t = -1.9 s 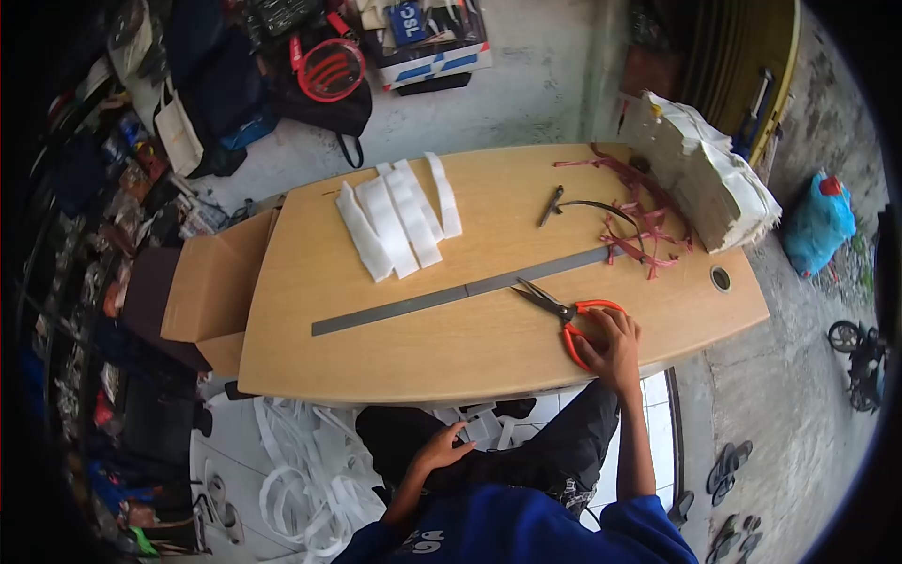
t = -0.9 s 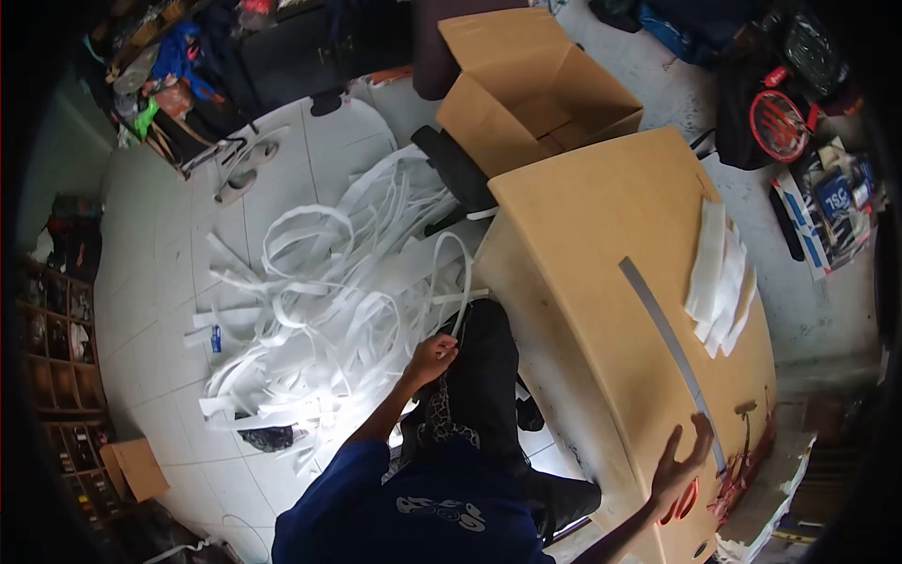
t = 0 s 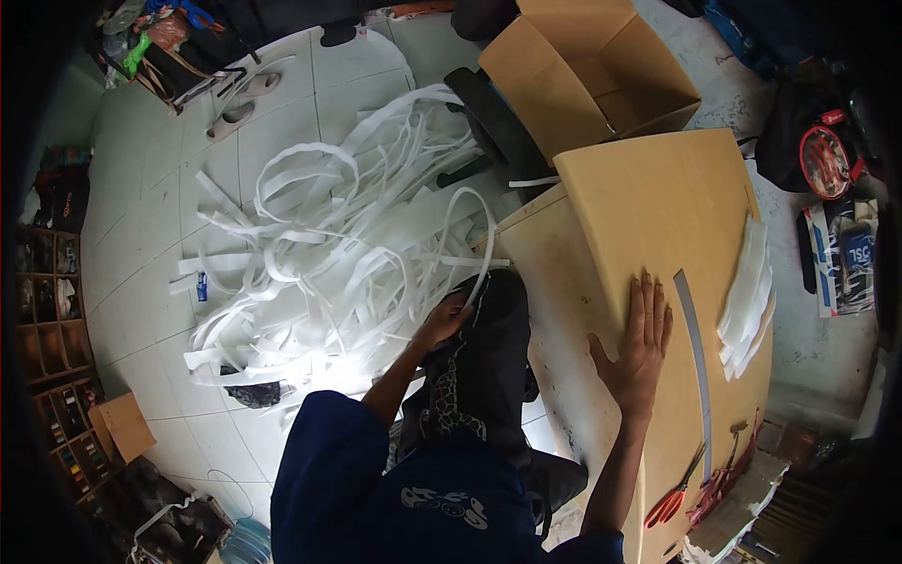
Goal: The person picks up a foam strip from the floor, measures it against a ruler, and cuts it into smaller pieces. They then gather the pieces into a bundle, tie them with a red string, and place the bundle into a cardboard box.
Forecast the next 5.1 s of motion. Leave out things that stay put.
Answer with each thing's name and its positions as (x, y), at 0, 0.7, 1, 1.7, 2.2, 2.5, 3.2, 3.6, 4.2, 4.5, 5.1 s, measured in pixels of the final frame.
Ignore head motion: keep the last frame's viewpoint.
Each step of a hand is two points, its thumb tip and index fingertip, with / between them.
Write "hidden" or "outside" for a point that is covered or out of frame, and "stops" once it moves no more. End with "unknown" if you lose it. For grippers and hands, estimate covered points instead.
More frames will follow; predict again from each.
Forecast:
long white foam strip: hidden hidden (374, 286) (586, 266) (666, 361) (737, 460) (674, 553) (667, 531) (685, 506) (693, 483) (688, 447)
left hand: (470, 309)/(466, 299) (425, 295)/(416, 280) (425, 303)/(421, 295) (577, 350)/(585, 338) (588, 455)/(608, 456) (596, 502)/(612, 481) (552, 498)/(546, 491) (569, 447)/(563, 439) (597, 389)/(608, 371) (661, 343)/(669, 319) (676, 331)/(688, 290)

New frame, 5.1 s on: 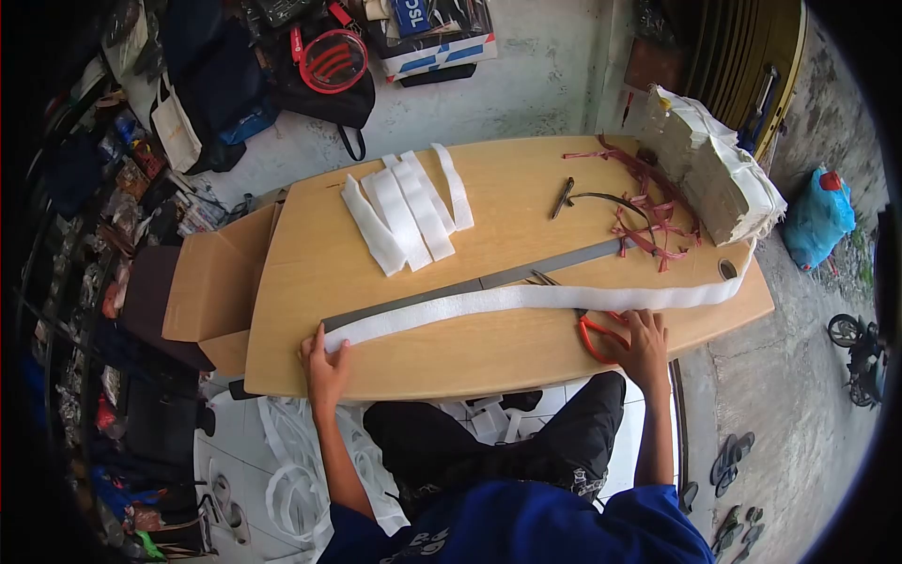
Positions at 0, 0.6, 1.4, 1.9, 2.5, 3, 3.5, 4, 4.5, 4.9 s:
orange-handled scissors: (581, 312) (617, 363) (564, 269) (575, 285) (579, 288) (584, 282) (582, 276) (582, 276) (596, 271) (553, 353)
long white foam strip: (533, 296) (539, 288) (532, 294) (518, 312) (526, 316) (537, 306) (545, 300) (545, 301) (532, 304) (549, 299)
left hand: (345, 345)/(322, 327) (346, 345)/(323, 326) (342, 348)/(318, 323) (341, 350)/(327, 329) (332, 341)/(322, 332) (328, 340)/(322, 332) (330, 340)/(322, 331) (470, 332)/(475, 307) stops
right hand: (607, 341)/(626, 315) (636, 374)/(644, 353) (573, 276)/(570, 257) (581, 287)/(583, 274) (589, 295)/(588, 275) (594, 291)/(600, 271) (593, 282)/(599, 267) (596, 284)/(602, 268) (601, 280)/(605, 259) (544, 394)/(547, 376)

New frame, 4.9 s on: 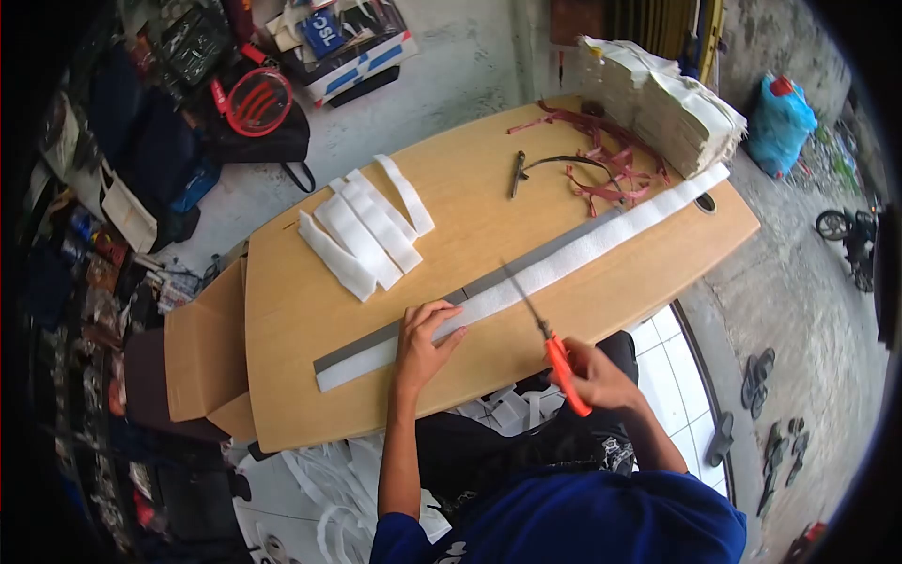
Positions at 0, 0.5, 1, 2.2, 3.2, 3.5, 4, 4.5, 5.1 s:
orange-handled scissors: (547, 334) (516, 374) (510, 369) (514, 376) (506, 363) (506, 361) (508, 363) (500, 351) (525, 387)
long white foam strip: (528, 281) (527, 281) (525, 282) (524, 281) (523, 283) (524, 281) (524, 280) (522, 286) (610, 236)
right hand: (549, 379)/(547, 360) (510, 417)/(516, 412) (511, 388)/(506, 413) (514, 396)/(516, 414) (508, 374)/(512, 406) (504, 375)/(508, 407) (508, 369)/(507, 408) (500, 359)/(504, 397) (533, 391)/(533, 428)

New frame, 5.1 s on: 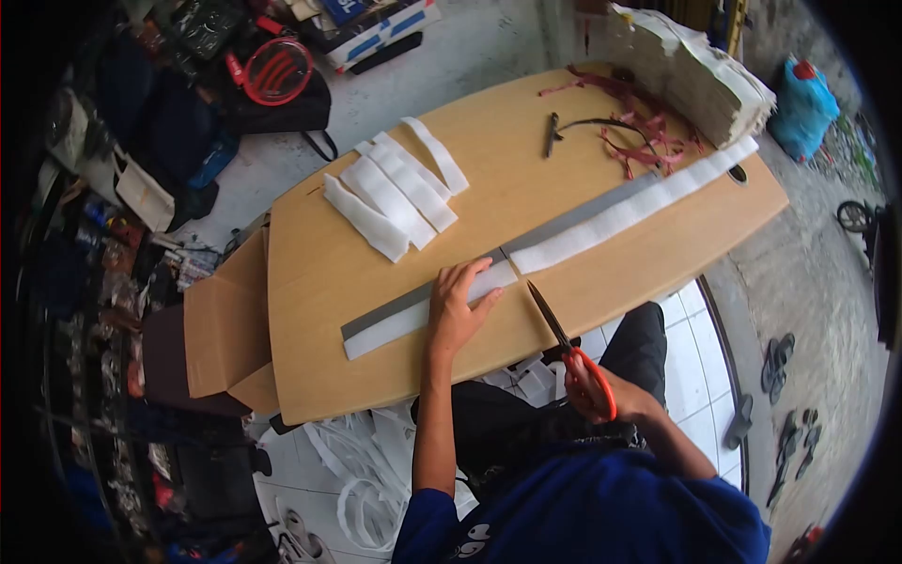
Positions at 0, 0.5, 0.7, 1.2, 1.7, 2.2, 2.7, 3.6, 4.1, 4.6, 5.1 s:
orange-handled scissors: (568, 350) (585, 363) (598, 366) (625, 368) (644, 358) (638, 265) (600, 198) (607, 182) stops
long white foam strip: (641, 206) (641, 206) (641, 206) (641, 206) (639, 204) (561, 260) (534, 256) stops
short white foam piece: (426, 313) (422, 322) (391, 295) (384, 192) stops
left hand: (497, 290)/(488, 264) (490, 295)/(475, 263) (459, 287)/(453, 252) (425, 230)/(448, 208) (527, 287)/(527, 265) (388, 365)/(386, 347) (351, 357)/(350, 345) (350, 354)/(342, 343) (348, 354)/(340, 344) (343, 353)/(337, 342) (505, 296)/(499, 270)
right hand: (577, 354)/(575, 395) (600, 374)/(591, 405) (611, 372)/(602, 404) (636, 377)/(622, 399) (656, 369)/(642, 392) (625, 323)/(632, 271) (605, 223)/(617, 204) (602, 222)/(623, 189) stops

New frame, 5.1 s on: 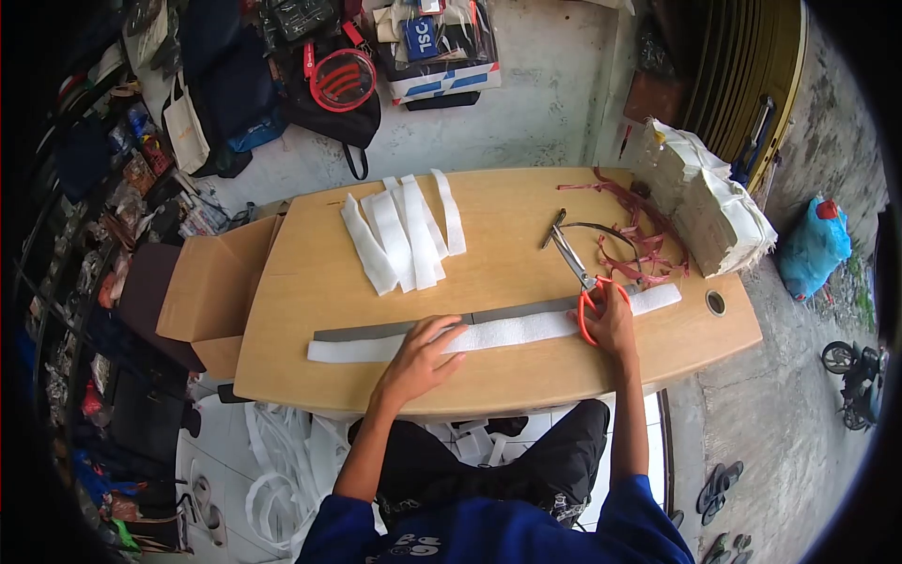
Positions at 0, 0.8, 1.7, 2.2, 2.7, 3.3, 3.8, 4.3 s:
orange-handled scissors: (588, 283) (582, 313) (506, 404) (496, 391) (491, 381) (494, 396) stops
right hand: (571, 316)/(599, 289) (565, 339)/(583, 331) (505, 426)/(495, 439) (493, 408)/(483, 424) (488, 397)/(478, 412) (491, 410)/(483, 440) (489, 411)/(487, 457) (489, 411)/(478, 436)

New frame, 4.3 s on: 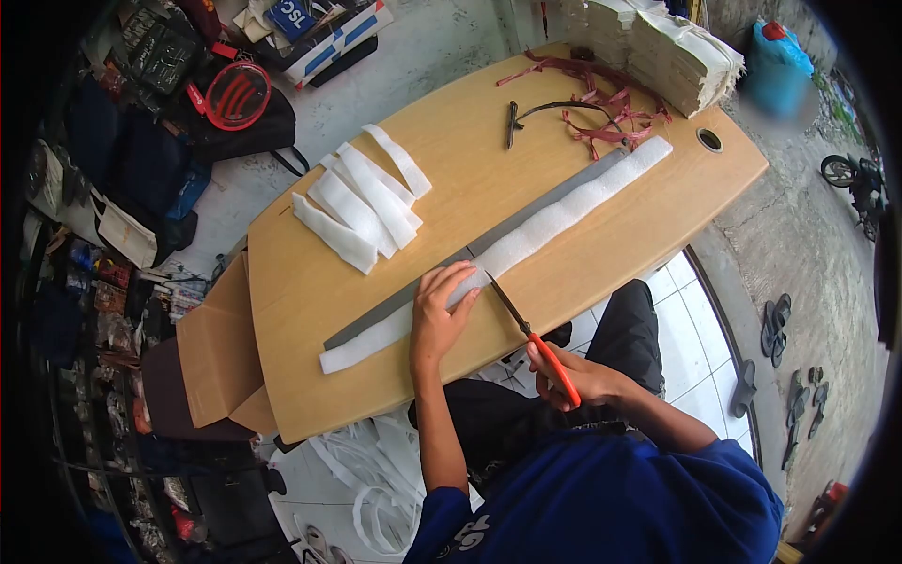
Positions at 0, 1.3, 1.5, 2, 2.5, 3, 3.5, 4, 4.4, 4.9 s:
orange-handled scissors: (527, 330) (578, 334) (608, 305) (630, 287) (701, 236) (679, 191) (652, 186) stops
long white foam strip: (499, 257) (584, 199) (584, 199) (584, 199) (678, 169) (669, 157) (653, 157) stops
short white foam piece: hidden (401, 323) (386, 288) (362, 217) (362, 217) (362, 217) (362, 217) (362, 217) (362, 221) (358, 237)
left hand: (475, 290)/(472, 270) (473, 299)/(468, 276) (449, 293)/(460, 263) (489, 264)/(493, 220) (658, 231)/(649, 203) (631, 213)/(617, 179) (608, 227)/(590, 196) (366, 206)/(310, 226) (358, 202)/(307, 222) (334, 210)/(299, 223)
right hand: (530, 346)/(531, 373) (578, 355)/(576, 370) (606, 337)/(606, 344) (626, 322)/(637, 320) (692, 266)/(694, 273) (681, 218)/(698, 197) (674, 203)/(670, 171) (577, 282)/(581, 239) stops

